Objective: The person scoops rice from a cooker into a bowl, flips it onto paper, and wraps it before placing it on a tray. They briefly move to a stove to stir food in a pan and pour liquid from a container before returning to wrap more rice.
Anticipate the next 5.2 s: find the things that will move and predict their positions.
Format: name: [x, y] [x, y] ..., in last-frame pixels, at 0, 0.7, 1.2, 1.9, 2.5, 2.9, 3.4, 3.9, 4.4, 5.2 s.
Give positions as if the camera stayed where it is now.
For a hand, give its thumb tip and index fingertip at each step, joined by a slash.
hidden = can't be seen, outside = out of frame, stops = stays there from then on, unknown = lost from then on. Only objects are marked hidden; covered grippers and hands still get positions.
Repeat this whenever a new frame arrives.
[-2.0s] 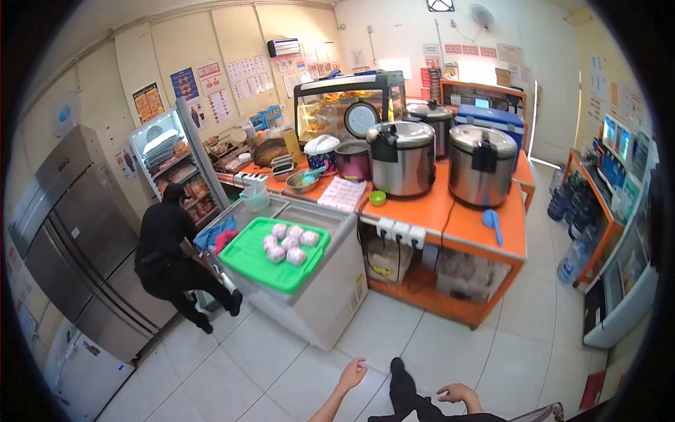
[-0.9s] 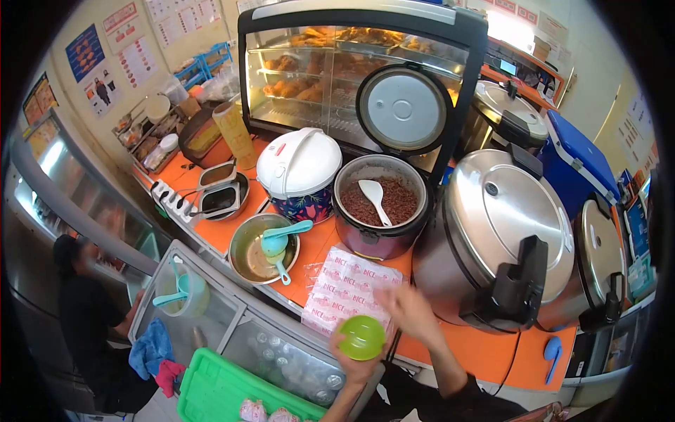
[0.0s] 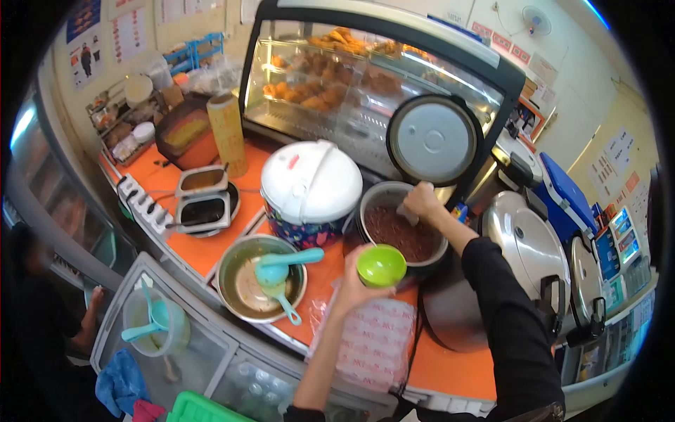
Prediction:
small green bowl: [381, 266] [407, 288] [409, 289] [415, 290] [341, 272] [374, 217] [384, 255] [396, 240] [405, 211] [398, 208]
white rice paddle: [407, 212] [400, 214] [375, 215] [406, 210] [387, 248] [399, 238] [414, 243] [410, 218] [406, 188] [402, 175]
left hand: [392, 291]/[372, 250] [419, 307]/[391, 269] [423, 308]/[398, 268] [430, 304]/[399, 270] [382, 288]/[328, 254] [401, 234]/[362, 177] [395, 265]/[401, 224] [406, 253]/[404, 203] [422, 232]/[396, 171] [428, 228]/[366, 181]
right hand: [411, 204]/[416, 205] [404, 216]/[410, 206] [388, 210]/[391, 207] [416, 209]/[422, 208] [409, 237]/[409, 236] [428, 232]/[426, 230] [431, 227]/[426, 223] [430, 231]/[429, 228] [459, 219]/[450, 204] [458, 203]/[455, 194]

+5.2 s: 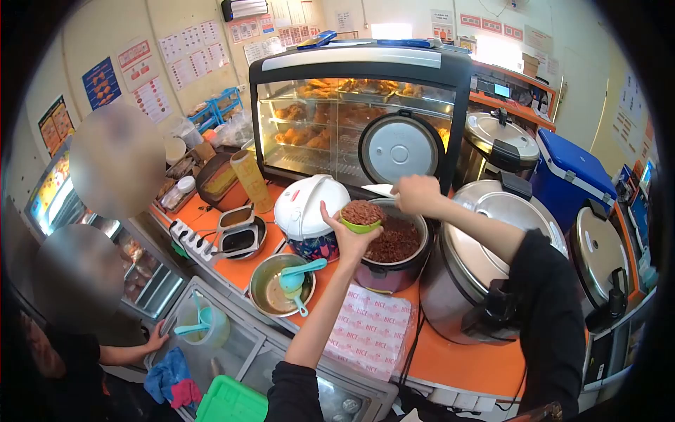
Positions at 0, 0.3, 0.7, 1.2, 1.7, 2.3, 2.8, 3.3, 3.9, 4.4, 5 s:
small green bowl: [362, 217] [338, 244] [310, 386] [263, 387] [290, 355] [359, 325] [444, 352] stops
white rice paddle: [381, 190] [384, 240] stops
left hand: [379, 229]/[322, 203] [364, 254]/[288, 232] [343, 390]/[254, 379] [292, 394]/[218, 382] [309, 369]/[255, 337] [344, 348]/[339, 313] [325, 355]/[324, 340] [322, 346]/[322, 334] [331, 340]/[332, 330] [352, 336]/[346, 329] [355, 330]/[340, 323]
right hand: [400, 204]/[401, 198] [353, 171]/[350, 156] [373, 375]/[369, 375] [310, 407]/[302, 396] [323, 343]/[304, 339] [350, 335]/[349, 321] [429, 361]/[442, 359] [372, 375]/[373, 371] [386, 364]/[386, 353] [390, 314]/[394, 310] [376, 353]/[373, 346]

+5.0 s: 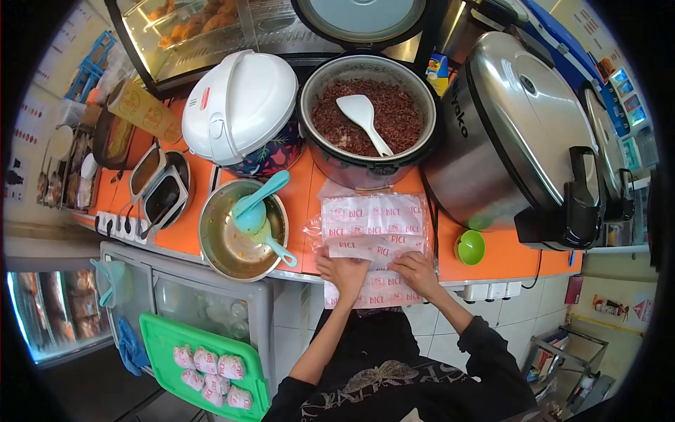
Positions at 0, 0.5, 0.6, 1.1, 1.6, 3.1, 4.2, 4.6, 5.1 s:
small green bowl: [469, 247] [469, 247] [469, 247] [469, 247] [469, 247] [472, 248] [332, 187] [329, 179] [326, 177]
white rice paddle: [362, 117] [362, 117] [362, 117] [362, 117] [362, 117] [362, 117] [377, 86] [356, 80] [353, 114]
pink-printed rice wrapping paper: [371, 253] [371, 257] [368, 255] [370, 254] [375, 246] [188, 384] hidden hidden hidden
left hand: [361, 251]/[337, 248] [354, 271]/[351, 265] [350, 268]/[347, 259] [355, 245]/[356, 239] [361, 261]/[363, 250] [163, 369]/[154, 369] [361, 225]/[330, 168] [366, 217]/[334, 159] [364, 215]/[326, 156]
right hand: [399, 273]/[393, 266] [400, 266]/[396, 258] [400, 258]/[394, 244] [388, 261]/[387, 248] [363, 260]/[379, 242] [483, 252]/[493, 246] [393, 99]/[404, 98] [373, 76]/[384, 77] [388, 110]/[397, 111]

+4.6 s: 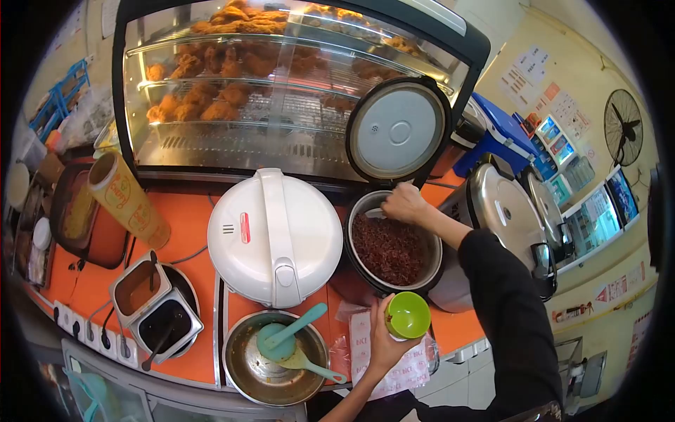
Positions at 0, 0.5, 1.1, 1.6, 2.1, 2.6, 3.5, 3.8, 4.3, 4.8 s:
small green bowl: [407, 316] [405, 315] [417, 315] [403, 288] [374, 266] [397, 258] [420, 236] [413, 237] [446, 289] [392, 348]
white rice paddle: [377, 213] [392, 254] [392, 250] [383, 265] [386, 262] [389, 260] [386, 259] [388, 234] [383, 243] [383, 243]
left hand: [421, 333]/[391, 296] [419, 331]/[388, 295] [428, 330]/[401, 296] [421, 317]/[364, 251] [363, 278]/[388, 242] [390, 277]/[399, 231] [421, 259]/[400, 194] [418, 257]/[396, 194] [446, 306]/[413, 259] [375, 368]/[368, 341]
right hand: [390, 209]/[398, 210] [418, 247]/[423, 247] [408, 257]/[415, 252] [414, 262]/[412, 260] [423, 244]/[421, 244] [421, 269]/[421, 270] [435, 274]/[433, 270] [453, 268]/[449, 252] [469, 282]/[454, 264] [377, 358]/[385, 341]

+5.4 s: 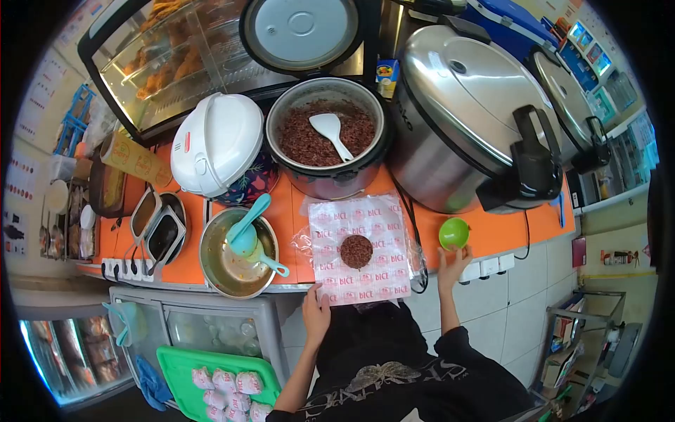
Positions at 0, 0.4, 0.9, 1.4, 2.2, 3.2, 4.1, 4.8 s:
pink-printed rice wrapping paper: [359, 250] [360, 252] [362, 258] [358, 246] [362, 262] [358, 251] [255, 390] [239, 421]
left hand: [329, 298]/[320, 286] [329, 297]/[321, 285] [338, 290]/[336, 280] [344, 265]/[335, 260] [338, 272]/[337, 261] [344, 257]/[343, 253] [245, 403]/[249, 392] outside
right hand: [442, 253]/[460, 244] [394, 296]/[391, 290] [405, 282]/[402, 269] [380, 224]/[380, 216] [387, 272]/[380, 266] [375, 254]/[375, 243] [246, 411]/[242, 389] [408, 309]/[408, 303]

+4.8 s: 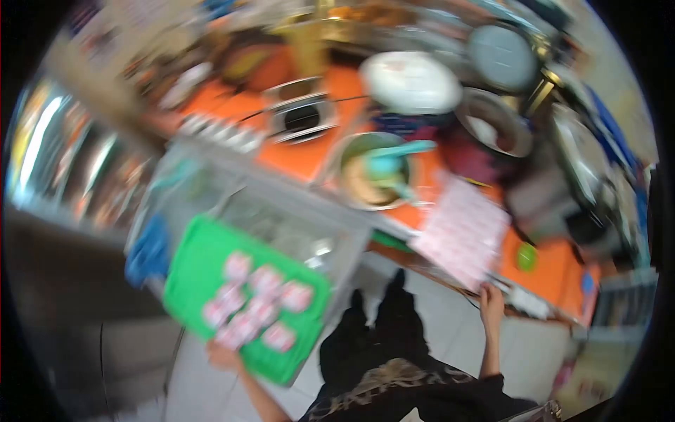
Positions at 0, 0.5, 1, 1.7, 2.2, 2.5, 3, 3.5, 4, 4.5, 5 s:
small green bowl: [525, 256] [514, 255] [479, 153] [477, 163] [479, 157] [463, 135] [493, 120] [482, 150] [496, 102] [486, 95] [490, 97]
white rice paddle: [483, 132] [483, 132] [482, 131] [497, 126] [482, 124] [474, 113] [516, 132] [512, 124] [508, 114] [504, 95] [520, 108]
left hand: [213, 340]/[211, 341] [471, 256]/[473, 226] [494, 175]/[467, 129] [476, 181]/[471, 143] [485, 175]/[472, 137] [477, 156]/[453, 115] [481, 123]/[506, 102] [477, 154]/[497, 138] [496, 122]/[501, 78] [494, 113]/[474, 63] [495, 115]/[477, 65]
right hand: [485, 290]/[485, 286] [519, 255]/[518, 250] [483, 138]/[490, 134] [503, 132]/[507, 138] [492, 129]/[500, 129] [490, 120]/[489, 121] [520, 128]/[520, 130] [505, 143]/[504, 147] [511, 136]/[513, 130] [511, 122]/[511, 112] [517, 131]/[517, 123]

